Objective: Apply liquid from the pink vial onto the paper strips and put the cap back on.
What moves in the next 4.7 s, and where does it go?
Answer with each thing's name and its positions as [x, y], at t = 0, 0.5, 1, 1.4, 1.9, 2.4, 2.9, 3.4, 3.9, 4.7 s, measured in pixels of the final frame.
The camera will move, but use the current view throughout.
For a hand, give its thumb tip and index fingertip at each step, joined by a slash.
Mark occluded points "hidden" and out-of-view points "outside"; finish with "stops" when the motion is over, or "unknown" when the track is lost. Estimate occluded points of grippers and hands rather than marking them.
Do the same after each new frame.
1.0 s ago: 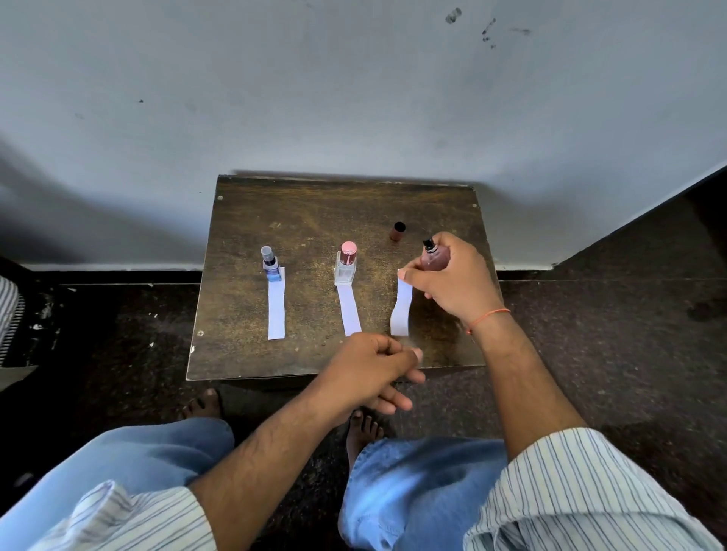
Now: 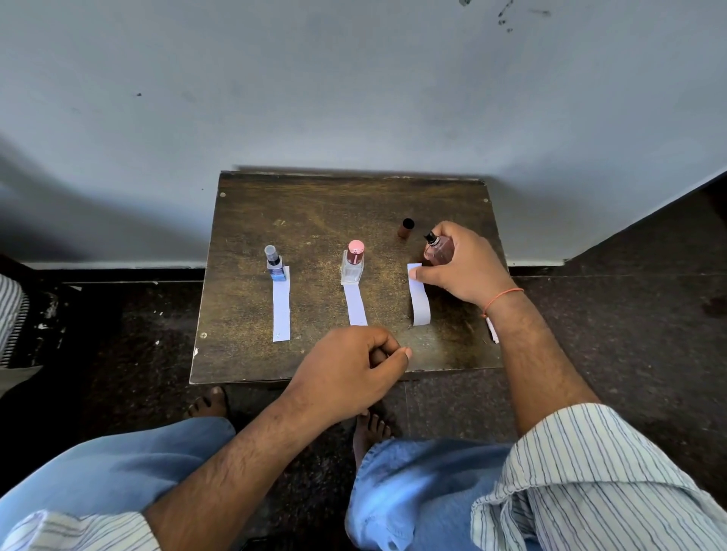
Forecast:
pink glass perfume bottle: [438, 249] [441, 247] [421, 259] stops
metallic pink bottle cap: [406, 228] [406, 228] [406, 228] [406, 228] [406, 228] [410, 226] [458, 218] [446, 236] [448, 233] [438, 244]
left hand: [408, 349]/[394, 368] [408, 345]/[396, 363] [409, 345]/[397, 363] [407, 345]/[394, 363] [394, 349]/[382, 367] [381, 345]/[369, 361] [407, 373]/[389, 388] [398, 372]/[385, 386] stops
right hand: [411, 273]/[429, 245] [433, 253]/[432, 232] [415, 271]/[413, 245] [420, 281]/[412, 243] [429, 232]/[416, 200] [409, 242]/[399, 221] [455, 227]/[463, 203] [439, 251]/[440, 232] [442, 247]/[443, 235] [429, 256]/[434, 246]

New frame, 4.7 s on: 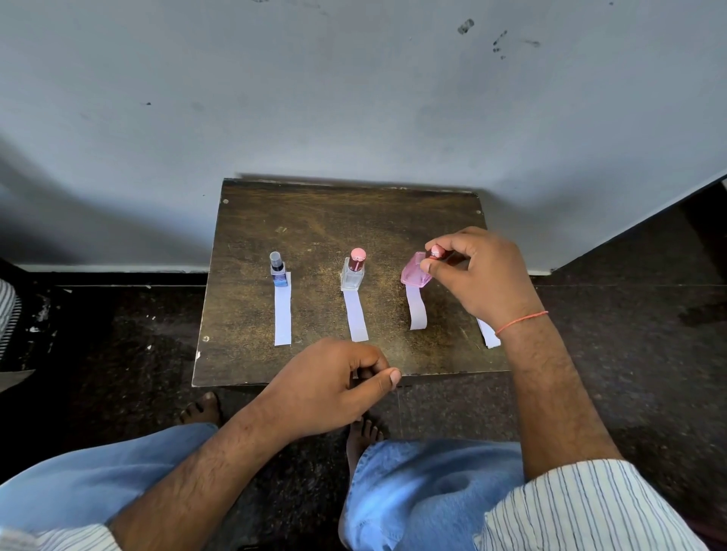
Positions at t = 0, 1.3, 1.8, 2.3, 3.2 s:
flat white paper strip: [487, 331] [487, 331] [490, 315] [494, 311] [496, 310]
left hand: [395, 372]/[384, 385] [390, 372]/[380, 385] [391, 375]/[380, 390] [390, 373]/[381, 388] [386, 355]/[377, 367]
right hand: [427, 264]/[431, 255] [436, 287]/[440, 250] [470, 310]/[488, 306] [472, 304]/[483, 276] [476, 292]/[491, 267]

